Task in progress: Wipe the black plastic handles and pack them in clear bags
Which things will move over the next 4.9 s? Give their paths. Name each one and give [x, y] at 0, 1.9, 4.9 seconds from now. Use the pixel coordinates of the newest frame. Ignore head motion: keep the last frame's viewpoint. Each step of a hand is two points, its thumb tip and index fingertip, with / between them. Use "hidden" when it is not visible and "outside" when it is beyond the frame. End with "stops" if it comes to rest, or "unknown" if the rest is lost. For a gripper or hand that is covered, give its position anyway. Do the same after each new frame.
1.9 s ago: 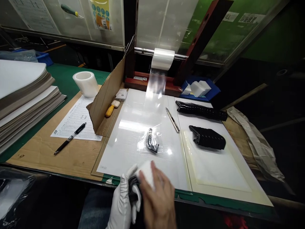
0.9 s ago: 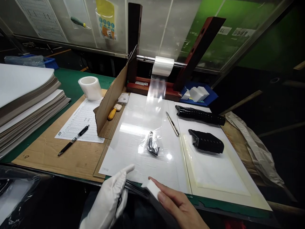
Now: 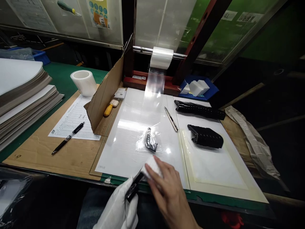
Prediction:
white sponge pad: [152, 166] [131, 172] [123, 122]
black plastic handle: [135, 185] [123, 192] [179, 202]
left hand: [140, 190]/[139, 182] [134, 183]/[137, 173] [187, 173]/[200, 192]
right hand: [153, 184]/[142, 169] [136, 188]/[125, 175] unknown

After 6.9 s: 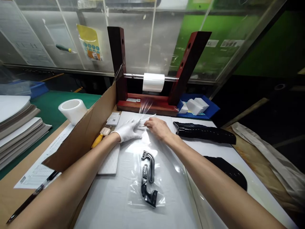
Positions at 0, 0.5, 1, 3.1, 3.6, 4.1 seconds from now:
black plastic handle: [151, 167] [151, 167] [151, 167] outside hidden hidden
black plastic handle: [146, 188] [146, 188] [146, 188] outside hidden hidden
clear plastic film sheet: [147, 178] [147, 178] [147, 172] outside hidden hidden
left hand: [142, 135]/[142, 119] [142, 137]/[140, 121] [148, 144]/[149, 141] outside outside unknown
right hand: [147, 127]/[147, 125] [155, 132]/[157, 130] [161, 145]/[160, 141] unknown

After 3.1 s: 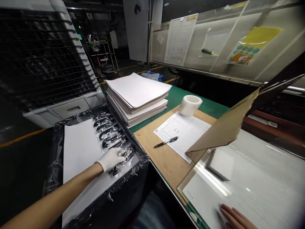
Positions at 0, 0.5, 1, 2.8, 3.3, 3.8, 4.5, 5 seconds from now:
white sponge pad: [221, 163] [221, 163] [221, 163] outside outside outside outside outside
left hand: [128, 155]/[126, 152] [130, 157]/[133, 148] unknown

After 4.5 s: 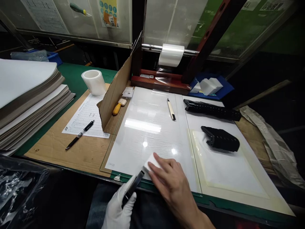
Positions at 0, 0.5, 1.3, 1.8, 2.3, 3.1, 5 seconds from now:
white sponge pad: [153, 163] [140, 168] [148, 170] [151, 187] [156, 180] [159, 163] [130, 178]
black plastic handle: [133, 188] [132, 187] [138, 186] [147, 198] [145, 190] [142, 182] hidden
left hand: [133, 192]/[133, 178] [121, 169]/[134, 163] [135, 169]/[138, 164] [142, 180]/[142, 169] unknown
right hand: [149, 182]/[142, 171] [143, 184]/[132, 174] [155, 179]/[148, 163] [165, 187]/[151, 177] [161, 182]/[151, 170] [159, 181]/[148, 167] [134, 188]/[124, 176]

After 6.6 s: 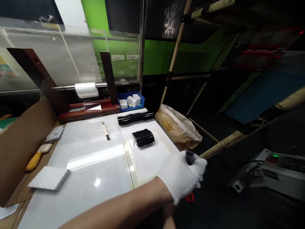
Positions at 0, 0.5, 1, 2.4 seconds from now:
black plastic handle: hidden hidden [82, 195] [80, 167]

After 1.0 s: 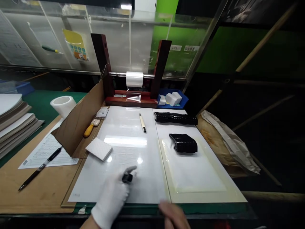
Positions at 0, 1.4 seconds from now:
black plastic handle: [127, 177] [127, 151]
left hand: [136, 171]/[139, 169] [129, 141]/[122, 151]
right hand: [153, 192]/[151, 177] [119, 194]/[116, 201]

